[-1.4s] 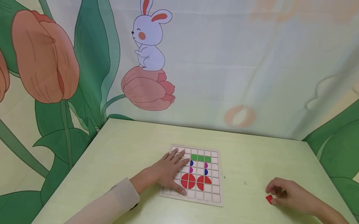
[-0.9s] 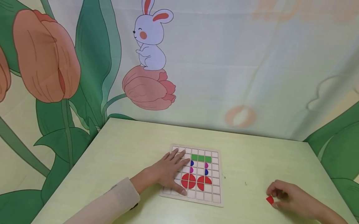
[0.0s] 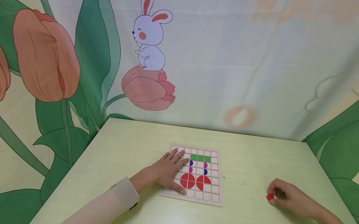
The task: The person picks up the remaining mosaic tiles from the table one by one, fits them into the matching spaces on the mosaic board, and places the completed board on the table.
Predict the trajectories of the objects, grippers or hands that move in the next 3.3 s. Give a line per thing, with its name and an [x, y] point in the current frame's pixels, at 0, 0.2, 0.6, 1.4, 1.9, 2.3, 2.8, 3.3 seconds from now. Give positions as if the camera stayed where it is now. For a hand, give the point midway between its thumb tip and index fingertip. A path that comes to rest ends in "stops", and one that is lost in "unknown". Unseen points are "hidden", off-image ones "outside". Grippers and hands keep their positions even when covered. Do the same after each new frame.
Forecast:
red quarter-circle mosaic tile: [270, 197] [271, 195] [258, 182] [214, 180] [207, 185] stops
right hand: [261, 190] [262, 189] [250, 175] [213, 172] [206, 178] stops

